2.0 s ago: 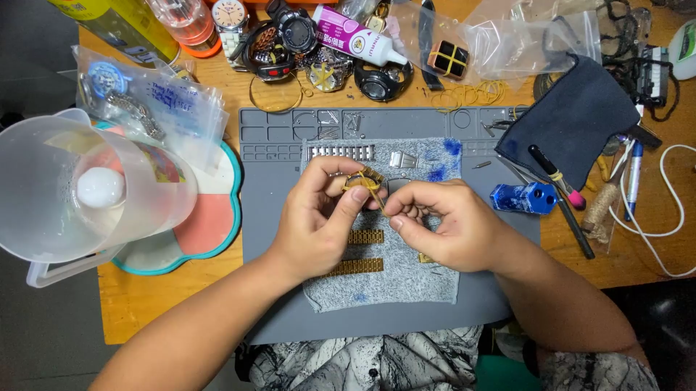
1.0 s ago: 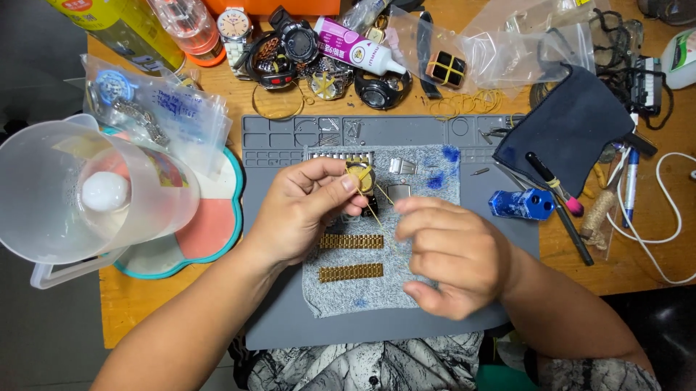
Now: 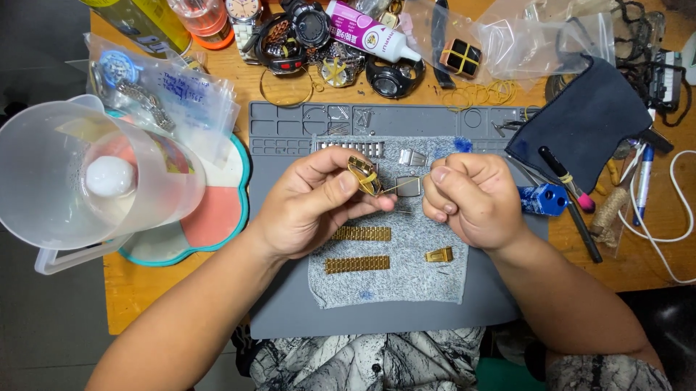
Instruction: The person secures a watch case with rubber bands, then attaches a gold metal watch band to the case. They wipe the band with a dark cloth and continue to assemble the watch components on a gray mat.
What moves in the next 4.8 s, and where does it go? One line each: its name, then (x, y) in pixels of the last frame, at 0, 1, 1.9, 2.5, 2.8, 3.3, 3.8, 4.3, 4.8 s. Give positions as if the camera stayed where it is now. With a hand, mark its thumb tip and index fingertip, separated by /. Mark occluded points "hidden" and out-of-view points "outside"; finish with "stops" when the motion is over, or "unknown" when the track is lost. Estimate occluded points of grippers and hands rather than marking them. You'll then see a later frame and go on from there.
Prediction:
gold watch case: (364, 177) (381, 193) (363, 165) (350, 168) (349, 180) (354, 194) (374, 184) (356, 181) (363, 214)
yellow rubber band: (394, 186) (402, 190) (378, 189) (365, 201) (379, 206) (394, 174) (378, 214) (379, 195) (386, 216)
left hand: (353, 182)/(364, 174) (376, 192)/(390, 189) (350, 165)/(366, 159) (339, 167)/(354, 167) (339, 184)/(356, 177) (346, 196)/(362, 189) (372, 185)/(376, 180) (344, 185)/(363, 174) (352, 211)/(369, 212)
right hand: (434, 173)/(465, 199) (442, 199)/(435, 231) (386, 233)/(376, 219) (390, 323)/(398, 288) (416, 213)/(435, 231) (528, 213)/(446, 160) (407, 308)/(367, 262) (420, 177)/(420, 208) (472, 219)/(405, 201)

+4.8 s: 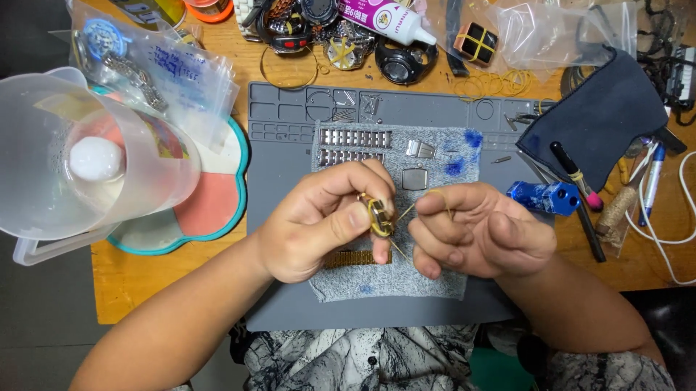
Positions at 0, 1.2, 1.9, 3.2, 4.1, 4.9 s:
gold watch case: (377, 216) (387, 189) (412, 221) (392, 197) (392, 201) (389, 183)
yellow rubber band: (401, 219) (411, 199) (420, 200) (392, 194) (393, 200) (420, 191)
left hand: (366, 213)/(383, 214) (378, 190)/(389, 176) (403, 229)/(421, 209) (395, 203)/(407, 183) (389, 212)/(399, 179) (390, 193)/(393, 165)
right hand: (495, 226)/(421, 203) (495, 200)/(385, 164) (429, 206)/(399, 175) (411, 247)/(388, 209) (413, 243)/(409, 226) (507, 218)/(409, 163)

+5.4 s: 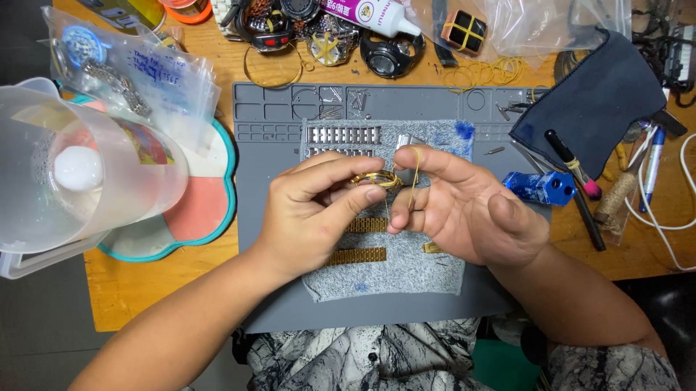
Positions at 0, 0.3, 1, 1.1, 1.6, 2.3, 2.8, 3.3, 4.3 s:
gold watch case: (376, 179) (378, 177) (388, 183) (381, 184) (387, 223) (386, 252) (386, 297) (392, 250) (383, 246)
yellow rubber band: (411, 182) (405, 183) (420, 182) (421, 184) (394, 222) (384, 247) (395, 288) (396, 246) (387, 241)
left hand: (379, 192)/(380, 164) (382, 189)/(381, 162) (389, 195)/(396, 175) (390, 198)/(385, 169) (391, 234)/(364, 233) (389, 264)/(376, 258) (381, 305)/(388, 292) (392, 262)/(396, 246) (384, 241)/(391, 240)
right hand: (495, 205)/(401, 153) (482, 209)/(391, 159) (501, 176)/(407, 163) (485, 184)/(407, 173) (415, 245)/(403, 238) (395, 247)/(414, 263) (409, 319)/(439, 323) (416, 304)/(409, 268) (404, 325)/(378, 270)

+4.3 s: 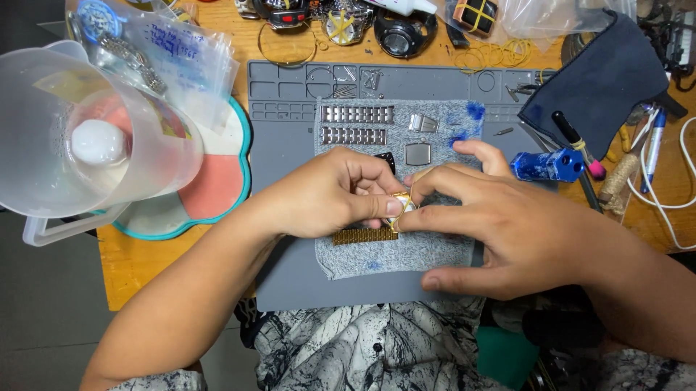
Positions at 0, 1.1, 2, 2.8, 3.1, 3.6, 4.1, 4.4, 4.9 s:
gold watch case: (401, 211) (421, 186) (419, 202) (407, 164) (402, 156) (417, 153) (408, 157) (407, 154) (407, 150)
yellow rubber band: (405, 206) (421, 185) (418, 201) (419, 164) (410, 158) (426, 153) (409, 157) (409, 154) (408, 150)
left hand: (401, 207)/(407, 208) (411, 189)/(424, 170) (409, 199)/(425, 180) (389, 160)/(395, 140) (385, 159)/(387, 135) (375, 162)/(415, 143) (363, 175)/(390, 164) (380, 160)/(379, 170) (386, 161)/(388, 163)
right hand: (425, 281)/(396, 235) (441, 288)/(403, 205) (442, 205)/(452, 197) (524, 223)/(517, 83) (512, 217)/(508, 80) (481, 205)/(547, 85) (426, 220)/(462, 123) (408, 219)/(400, 149) (433, 184)/(484, 101)

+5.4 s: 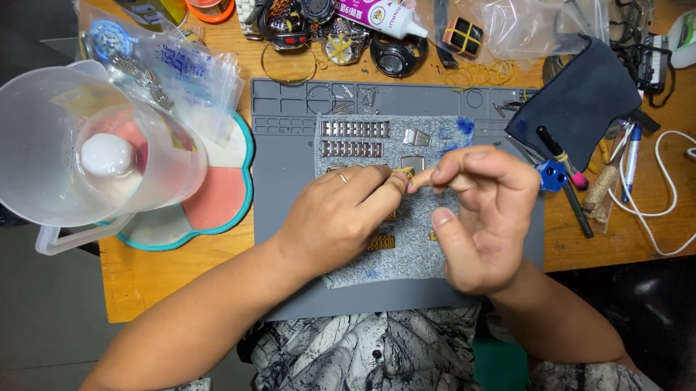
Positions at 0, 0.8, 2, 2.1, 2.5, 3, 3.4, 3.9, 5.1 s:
gold watch case: (403, 174) (406, 159) (408, 174) (406, 172) (404, 165) (405, 164) (408, 162) (408, 161) (406, 179)
left hand: (394, 189)/(399, 181) (391, 175)/(392, 159) (401, 195)/(388, 171) (403, 194)/(386, 169) (401, 185)/(378, 163) (404, 187)/(390, 164) (405, 182)/(391, 167) (392, 172)/(395, 155) (395, 179)/(406, 165)
right hand: (442, 209)/(473, 166) (431, 224)/(432, 198) (414, 193)/(415, 160) (412, 189)/(419, 155) (412, 186)/(436, 158) (412, 181)/(421, 156) (413, 181)/(423, 144) (413, 181)/(421, 147) (408, 183)/(409, 177)

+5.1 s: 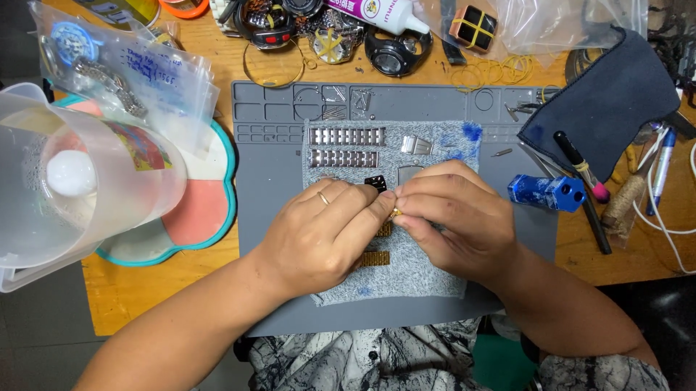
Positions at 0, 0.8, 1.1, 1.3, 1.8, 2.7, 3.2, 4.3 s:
gold watch case: (394, 210) (398, 192) (387, 177) (394, 177) (392, 175) (396, 189) (400, 198) (408, 219)
yellow rubber band: (394, 212) (398, 192) (387, 177) (394, 177) (392, 175) (396, 189) (400, 198) (412, 219)
gold watch clasp: (439, 252) (439, 252) (439, 252) (439, 252) (439, 252) (439, 252) (439, 252) (446, 267)
left hand: (380, 212)/(394, 193) (381, 201)/(382, 193) (373, 186)/(373, 190) (377, 189)/(383, 181) (376, 188)/(380, 181) (382, 212)/(384, 176) (383, 218)/(388, 185) (406, 225)/(422, 205)
right hand: (397, 213)/(398, 206) (421, 197)/(418, 161) (413, 196)/(410, 152) (410, 187)/(403, 156) (411, 191)/(403, 152) (401, 211)/(409, 168) (413, 216)/(419, 177) (451, 275)/(444, 252)

